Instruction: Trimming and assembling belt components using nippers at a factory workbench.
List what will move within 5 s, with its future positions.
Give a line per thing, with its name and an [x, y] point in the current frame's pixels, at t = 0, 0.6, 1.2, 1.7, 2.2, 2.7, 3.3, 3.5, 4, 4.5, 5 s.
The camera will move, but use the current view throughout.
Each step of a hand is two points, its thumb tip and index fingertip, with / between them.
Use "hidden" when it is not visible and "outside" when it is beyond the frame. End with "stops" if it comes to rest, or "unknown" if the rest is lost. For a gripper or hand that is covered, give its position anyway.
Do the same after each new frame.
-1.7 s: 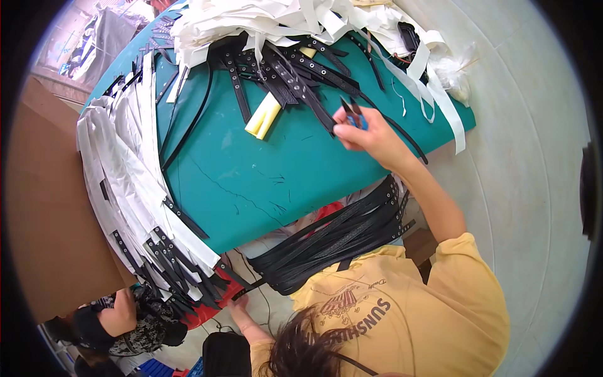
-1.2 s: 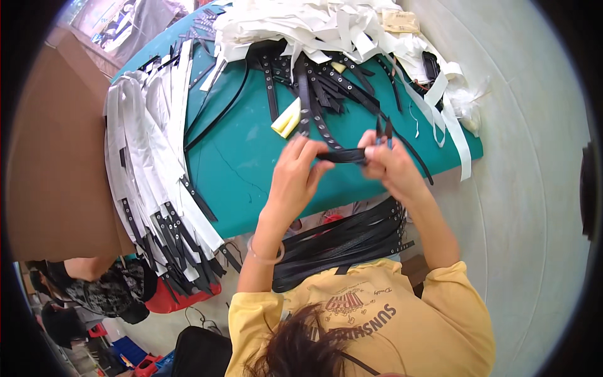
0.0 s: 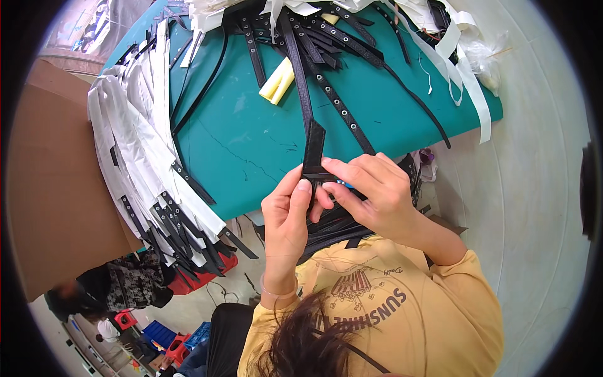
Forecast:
blue-handled thread nippers: [334, 180] [340, 182] [369, 150] [348, 115] [329, 184] [329, 184] [320, 189] [321, 194] [324, 180] [310, 154] [314, 161]
black eyelet belt strap: [313, 160] [319, 164] [309, 171] [315, 174] [285, 177] [288, 179] [291, 181] [291, 182] [295, 185] [279, 169] [279, 171]
left hand: [305, 179]/[318, 160] [308, 183]/[323, 167] [302, 185]/[318, 168] [306, 191]/[294, 168] [276, 187]/[293, 163] [279, 194]/[303, 175] [279, 197]/[306, 185] [280, 196]/[307, 183] [293, 197]/[307, 188] [289, 162]/[278, 154] [291, 175]/[276, 181]
right hand: [334, 186]/[332, 165] [332, 186]/[336, 166] [348, 145]/[354, 128] [330, 118]/[319, 129] [321, 190]/[319, 155] [323, 190]/[318, 164] [322, 195]/[316, 170] [321, 200]/[314, 176] [324, 185]/[319, 161] [306, 156]/[302, 137] [299, 162]/[302, 149]

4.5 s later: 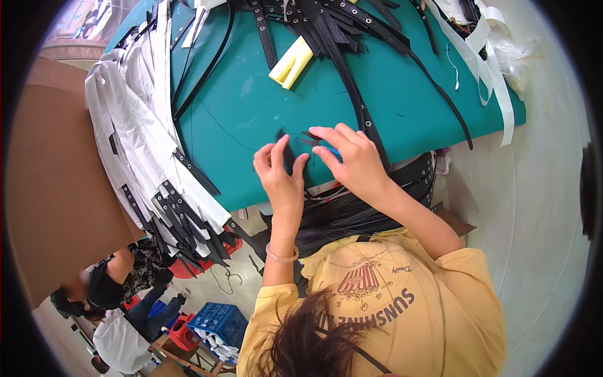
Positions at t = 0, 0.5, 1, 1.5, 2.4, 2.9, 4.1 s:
blue-handled thread nippers: [325, 147] [330, 155] [334, 163] [373, 149] [379, 162] [364, 139] [350, 198]
black eyelet belt strap: [289, 160] [289, 161] [310, 175] [310, 171] [310, 180] [317, 165] [323, 178]
left hand: [300, 153]/[288, 143] [302, 166]/[286, 172] [318, 181]/[316, 176] [304, 178]/[318, 156] [300, 192]/[320, 173] [307, 189]/[313, 197] [307, 208]/[317, 188]
right hand: [321, 148]/[318, 127] [313, 155]/[316, 140] [321, 169]/[328, 174] [375, 151]/[367, 146] [353, 155]/[353, 140] [340, 129]/[318, 135] [344, 202]/[345, 186]

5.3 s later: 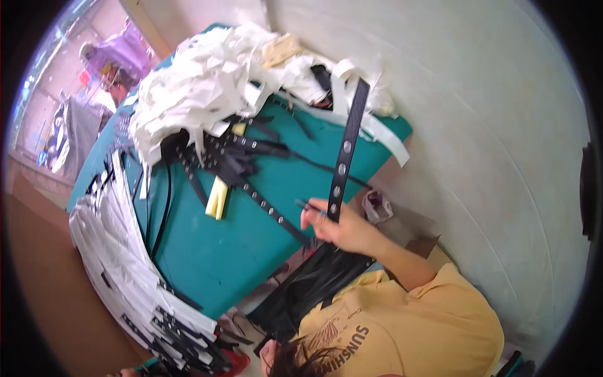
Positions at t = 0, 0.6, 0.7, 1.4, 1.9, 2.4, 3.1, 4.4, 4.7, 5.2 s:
blue-handled thread nippers: [316, 209] [416, 173] [345, 189] [291, 223] [268, 238] [265, 251] [269, 256] [264, 269] [266, 268] [266, 273]
black eyelet belt strap: [336, 198] [321, 281] hidden hidden hidden hidden hidden hidden hidden hidden
black eyelet belt strap: [267, 206] [267, 206] [267, 206] [275, 248] [245, 261] [236, 266] [244, 272] [240, 279] stops
left hand: [257, 343]/[263, 346] [252, 355]/[255, 355] [254, 355]/[256, 355] [270, 243]/[272, 227] [255, 271]/[276, 269] [240, 276]/[254, 268] [247, 285]/[251, 266] [243, 288]/[248, 270] stops
right hand: [307, 212]/[308, 226] [383, 170]/[387, 167] [325, 193]/[333, 190] [283, 250]/[290, 247] [256, 260]/[261, 255] [261, 258]/[254, 238] [270, 262]/[260, 250] [266, 275]/[258, 261] [267, 275]/[260, 263] [264, 280]/[259, 266]

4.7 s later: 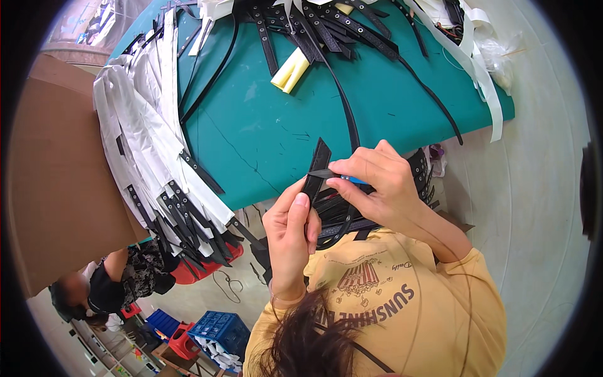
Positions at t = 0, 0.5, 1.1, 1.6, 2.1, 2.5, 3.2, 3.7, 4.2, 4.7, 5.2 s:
blue-handled thread nippers: [339, 176] [337, 183] [336, 183] [340, 172] [339, 174] [370, 142] [495, 141] [441, 95] [362, 88] [398, 86] [318, 87]
black eyelet belt strap: [313, 184] [311, 182] [308, 184] [312, 184] [314, 188] [287, 189] [452, 143] [357, 206] hidden hidden hidden
black eyelet belt strap: hidden hidden hidden hidden hidden hidden hidden hidden [345, 52] [282, 92] [291, 110]
black eyelet belt strap: hidden hidden hidden hidden hidden hidden hidden hidden [325, 78] [258, 85] [249, 112]
left hand: [299, 194]/[311, 171] [300, 195]/[311, 171] [299, 197]/[303, 172] [303, 202]/[303, 173] [302, 206]/[304, 176] [281, 204]/[301, 189] [248, 222]/[252, 217] [246, 239]/[248, 235] [272, 226]/[261, 222] [272, 99]/[307, 111] [276, 120]/[302, 127]
right hand: [335, 185]/[336, 167] [330, 191]/[334, 170] [327, 186]/[330, 171] [331, 181]/[336, 161] [331, 184]/[333, 167] [337, 139]/[352, 123] [489, 122]/[467, 116] [438, 95]/[445, 90] [349, 102]/[347, 95] [385, 47]/[357, 56] [287, 101]/[288, 101]

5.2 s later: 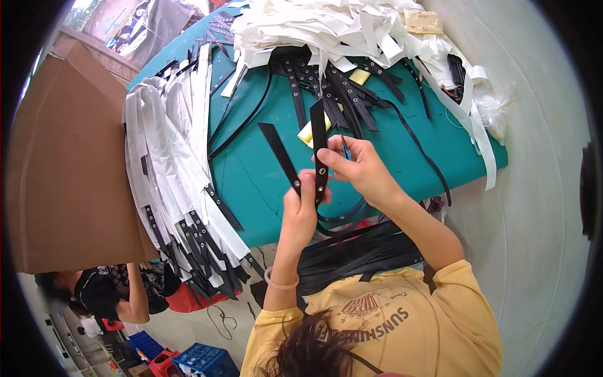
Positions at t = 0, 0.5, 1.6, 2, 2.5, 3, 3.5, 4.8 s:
blue-handled thread nippers: [345, 149] [372, 147] [349, 185] [351, 183] [342, 188] [354, 145] [379, 135] [331, 212]
black eyelet belt strap: [321, 165] [320, 180] [309, 188] [310, 189] [312, 196] [310, 198] [304, 185] [308, 200]
black eyelet belt strap: [285, 162] [298, 178] [283, 188] [282, 187] [282, 191] [279, 193] [290, 199] [283, 197]
left hand: [309, 172]/[326, 180] [311, 192]/[323, 192] [310, 199]/[322, 190] [311, 199]/[320, 191] [311, 208]/[315, 193] [304, 209]/[316, 194] [300, 208]/[299, 192] [288, 208]/[306, 202]
right hand: [320, 158]/[319, 157] [350, 146]/[349, 155] [351, 187]/[342, 192] [341, 185]/[333, 172] [339, 195]/[336, 178] [349, 155]/[349, 141] [338, 149]/[348, 133] [328, 214]/[332, 200]

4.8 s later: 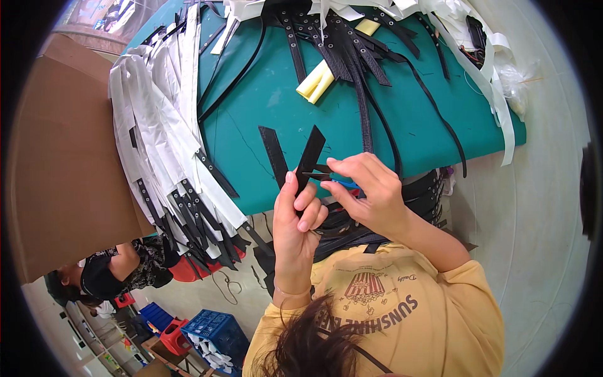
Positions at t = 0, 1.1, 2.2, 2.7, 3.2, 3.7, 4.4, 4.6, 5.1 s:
blue-handled thread nippers: [334, 180] [325, 172] [367, 151] [343, 179] [335, 181] [337, 161] [348, 146] [336, 126] [349, 190]
black eyelet belt strap: [307, 165] [314, 167] [313, 174] [313, 176] [315, 172] [318, 177] [327, 181] [328, 169] [350, 215]
black eyelet belt strap: [278, 162] [278, 167] [281, 174] [283, 182] [285, 188] [284, 186] [290, 182] [286, 178] [290, 174]
left hand: [284, 174]/[305, 167] [289, 179]/[313, 167] [291, 183]/[314, 168] [299, 192]/[309, 163] [305, 199]/[306, 165] [300, 196]/[309, 165] [307, 192]/[328, 176] [304, 191]/[319, 171] [292, 182]/[316, 194]
right hand: [331, 182]/[336, 166] [332, 179]/[334, 164] [354, 155]/[365, 126] [331, 179]/[336, 152] [322, 187]/[326, 159] [336, 164]/[332, 146] [337, 142]/[342, 165] [344, 142]/[333, 149] [351, 200]/[341, 173]

